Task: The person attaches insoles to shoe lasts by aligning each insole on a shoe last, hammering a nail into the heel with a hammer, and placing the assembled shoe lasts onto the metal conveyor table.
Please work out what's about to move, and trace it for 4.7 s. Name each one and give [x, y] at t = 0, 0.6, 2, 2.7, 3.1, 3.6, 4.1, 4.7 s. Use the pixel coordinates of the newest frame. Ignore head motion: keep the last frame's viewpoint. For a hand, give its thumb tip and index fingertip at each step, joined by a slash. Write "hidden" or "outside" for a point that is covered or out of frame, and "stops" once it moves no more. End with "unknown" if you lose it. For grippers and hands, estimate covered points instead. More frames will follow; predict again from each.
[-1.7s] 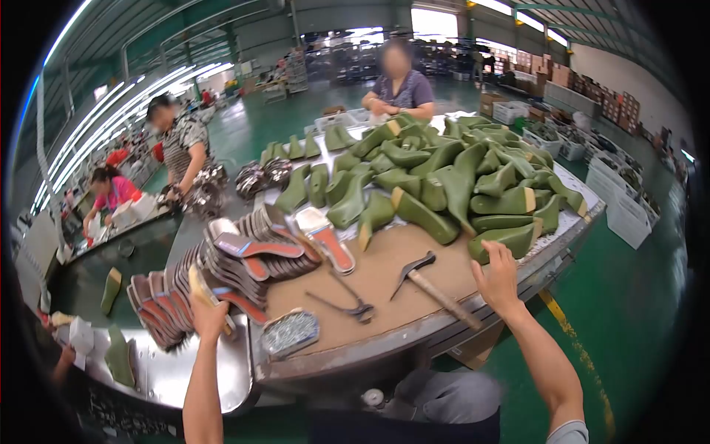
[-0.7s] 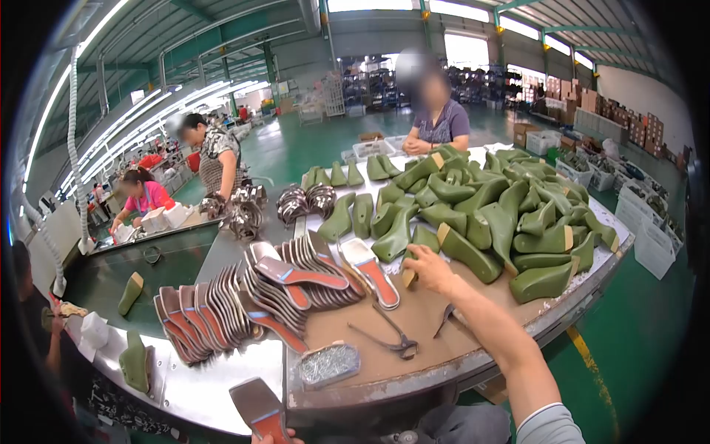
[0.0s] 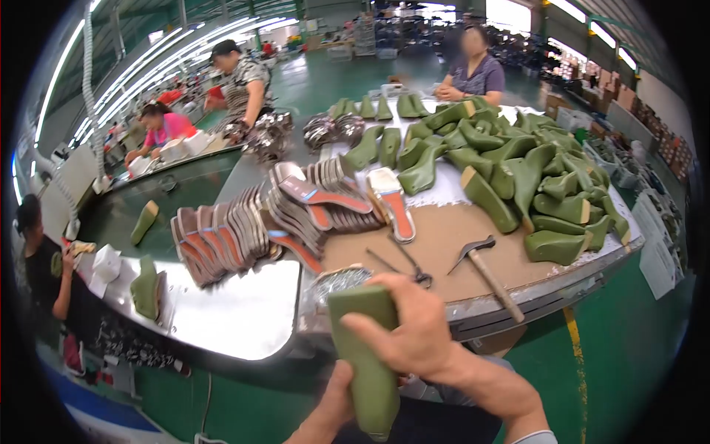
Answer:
wooden-handled hammer: [486, 270] [486, 270] [486, 270] [495, 261] [492, 361] [481, 374] [484, 377] [574, 343]
orange and gray insole: [319, 346] [378, 347] [364, 363] [371, 370] [365, 371] [373, 372] [383, 376] [366, 376]
green shoe last: [368, 355] [386, 374] [365, 377] [371, 377] [365, 378] [372, 376] [380, 382] [364, 383]
left hand: [342, 360]/[377, 341] [320, 385]/[325, 307] [345, 276]/[344, 263] [410, 370]/[411, 366] [411, 373]/[412, 369] [401, 386]/[408, 353] [408, 393]/[411, 360] [393, 394]/[395, 365]
right hand: [349, 320]/[369, 284] [431, 394]/[454, 357] [407, 389]/[408, 365] [500, 285]/[498, 261] [499, 397]/[501, 370] [487, 406]/[492, 380] [493, 410]/[500, 384] [537, 405]/[566, 368]

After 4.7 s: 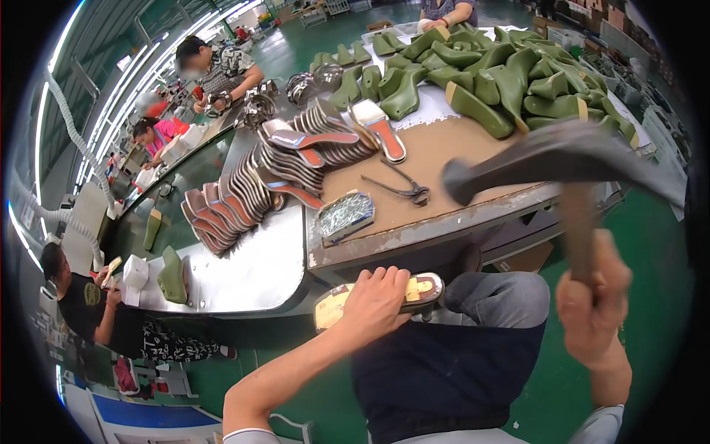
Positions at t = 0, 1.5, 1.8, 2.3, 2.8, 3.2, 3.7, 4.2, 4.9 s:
wooden-handled hammer: [577, 211] [486, 172] [486, 174] [490, 173] [491, 182] stops
orange and gray insole: [375, 299] hidden [200, 273] hidden hidden hidden hidden hidden hidden
green shoe last: [375, 306] [181, 267] [195, 276] [190, 269] [193, 276] stops
green shoe last with tan toe: [479, 111] [479, 111] [479, 111] [479, 111] [479, 111] [479, 111] [479, 111] [468, 110] [422, 128]
left hand: [407, 315]/[402, 281] [177, 272]/[168, 276] [206, 287]/[197, 298] [189, 289]/[176, 284] [381, 148]/[368, 138] [408, 146]/[378, 142] [369, 136]/[356, 122] [305, 141]/[291, 142] [356, 131]/[340, 122]
right hand: [553, 300]/[575, 245] [508, 199]/[503, 182] [508, 197]/[503, 181] [511, 197]/[504, 180] [517, 186]/[519, 165] [540, 144]/[556, 132] [521, 144]/[529, 128] [482, 132]/[493, 116] [440, 140]/[444, 110]

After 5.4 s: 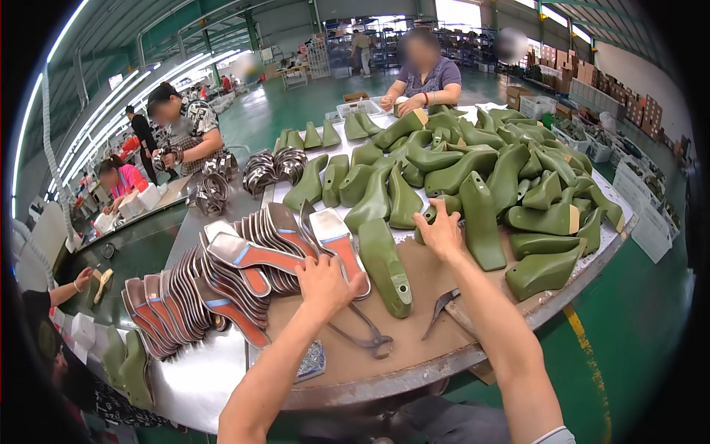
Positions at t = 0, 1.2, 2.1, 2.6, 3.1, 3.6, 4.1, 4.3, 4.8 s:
wooden-handled hammer: [457, 314] [457, 314] [457, 314] [457, 314] [457, 314] [457, 314] [462, 315] [475, 308] outside
orange and gray insole: [339, 249] [246, 248] [288, 400] outside outside outside outside stops
green shoe last: [480, 221] [528, 278] outside outside [312, 440] [314, 443] outside stops
green shoe last: [437, 216] [445, 236] stops
left hand: [359, 278]/[335, 261] [278, 274]/[250, 242] outside/[359, 441] outside/[246, 435] [291, 356]/[286, 349] [287, 370]/[289, 359] outside outside outside
right hand: [418, 217]/[435, 202] [538, 312]/[509, 278] outside outside outside outside [481, 352]/[475, 328] [493, 348]/[487, 323] outside

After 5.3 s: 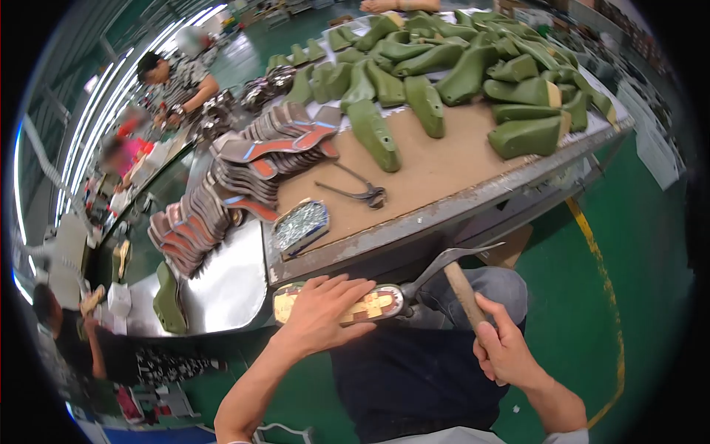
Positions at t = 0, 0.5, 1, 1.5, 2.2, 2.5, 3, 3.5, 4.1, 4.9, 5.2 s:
wooden-handled hammer: [463, 289] [448, 292] [437, 274] [551, 258] [492, 238] [461, 186] [473, 153] [451, 165] [437, 173] stops
green shoe last: [169, 300] [169, 300] [169, 300] [169, 300] [169, 300] [169, 300] [169, 300] [169, 300] [162, 294] [143, 306] [143, 306]
orange and gray insole: [336, 303] [345, 310] [336, 316] [332, 320] [331, 314] [316, 310] [197, 305] [185, 300] [185, 302] [192, 304] [153, 295]
green shoe last: [336, 305] [345, 314] [335, 322] [331, 326] [330, 318] [318, 313] [186, 315] [175, 311] [176, 314] [180, 312] [149, 310]
left hand: [369, 325]/[369, 282] [376, 329]/[371, 286] [376, 326]/[368, 285] [376, 329]/[367, 289] [379, 326]/[365, 285] [349, 323]/[332, 271] [206, 340]/[194, 340] [193, 337]/[180, 334] [173, 312]/[161, 305] [184, 328]/[176, 315] [150, 317]/[149, 308]
right hand: [480, 329]/[474, 298] [479, 338]/[475, 305] [474, 320]/[467, 284] [483, 324]/[476, 297] [492, 295]/[481, 273] [490, 216]/[476, 193] [497, 184]/[488, 161] [486, 186]/[475, 168] [203, 348]/[214, 319] [226, 321]/[227, 302] [299, 255]/[302, 234]

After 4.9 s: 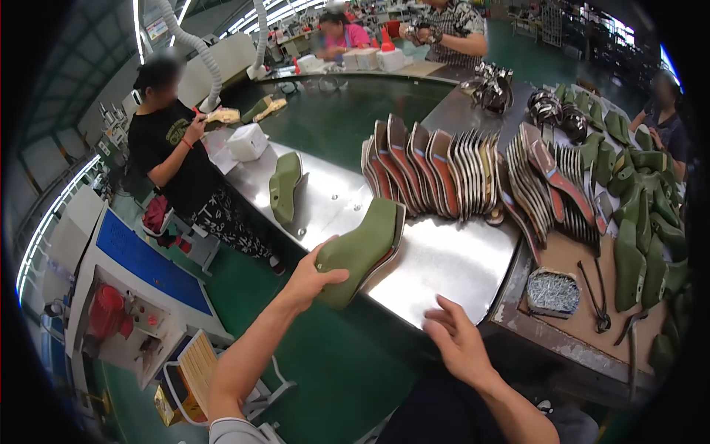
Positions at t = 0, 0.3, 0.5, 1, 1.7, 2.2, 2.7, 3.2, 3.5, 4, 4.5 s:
orange and gray insole: [385, 259] [336, 199] [331, 192] [341, 197] [359, 207] [359, 207] [359, 207] [359, 207] [359, 207] hidden hidden
green shoe last: [359, 251] [312, 208] [313, 184] [302, 185] [343, 195] [343, 195] [343, 195] [343, 195] [343, 195] hidden hidden
orange and gray insole: hidden hidden hidden hidden [593, 289] [601, 366] [535, 386] [534, 391] [535, 390] [552, 400] [548, 403]
green shoe last: [655, 272] [655, 272] [655, 272] [655, 272] [671, 306] [592, 397] [528, 402] [526, 407] [526, 406] [548, 405] [544, 407]
left hand: [347, 272]/[340, 241] [306, 218]/[308, 202] [306, 191]/[293, 174] [347, 173]/[343, 173] [588, 314]/[584, 285] [610, 372]/[616, 311] [556, 317]/[566, 304] [567, 287]/[563, 280] [567, 285]/[567, 277] [573, 405]/[577, 401] [566, 411]/[570, 407]
right hand: [433, 328]/[440, 301] [579, 349]/[581, 324] [633, 357]/[637, 340] [652, 365]/[657, 355] unknown

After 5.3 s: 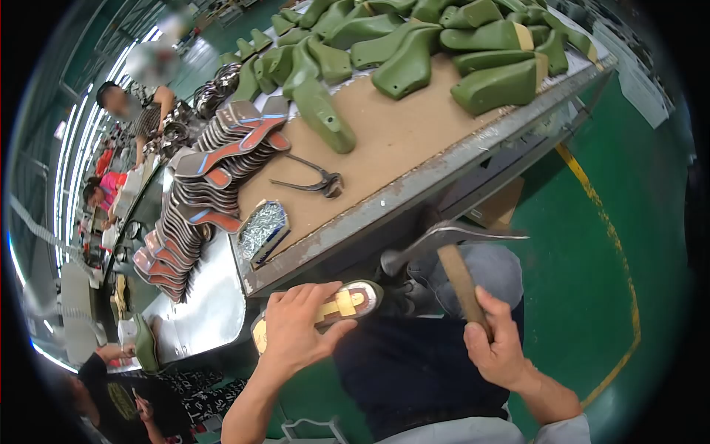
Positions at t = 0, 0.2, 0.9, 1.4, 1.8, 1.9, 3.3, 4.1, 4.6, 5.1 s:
wooden-handled hammer: [458, 272] [466, 257] [394, 268] [390, 283] [417, 128] [380, 156] stops
orange and gray insole: [316, 314] [318, 315] [318, 313] [321, 313] hidden hidden hidden hidden [179, 315] [179, 315]
green shoe last: [316, 320] [318, 321] [311, 327] [313, 326] [194, 317] [172, 309] [170, 315] stops
orange and gray insole: [264, 123] [264, 123] [264, 123] [264, 123] [264, 123] [264, 123] [260, 131] [231, 180] [260, 201] [253, 229]
green shoe last with tan toe: [497, 88] [497, 88] [497, 88] [497, 88] [497, 88] [497, 88] [495, 86] [501, 77] [494, 125] [318, 310]
left hand: [354, 326]/[337, 286] [354, 326]/[337, 289] [352, 322]/[329, 290] [354, 327]/[329, 294] [187, 334]/[170, 304] [159, 335]/[149, 318] [262, 132]/[253, 131] [248, 194]/[242, 174] [270, 215]/[263, 191] [245, 304]/[302, 277]
right hand: [468, 330]/[476, 289] [479, 321]/[489, 277] [450, 323]/[437, 285] [435, 322]/[408, 294] [397, 149]/[396, 118] [359, 140]/[369, 109] [518, 55]/[543, 65] [463, 61]/[486, 48] [504, 121]/[486, 112] [320, 340]/[270, 327]

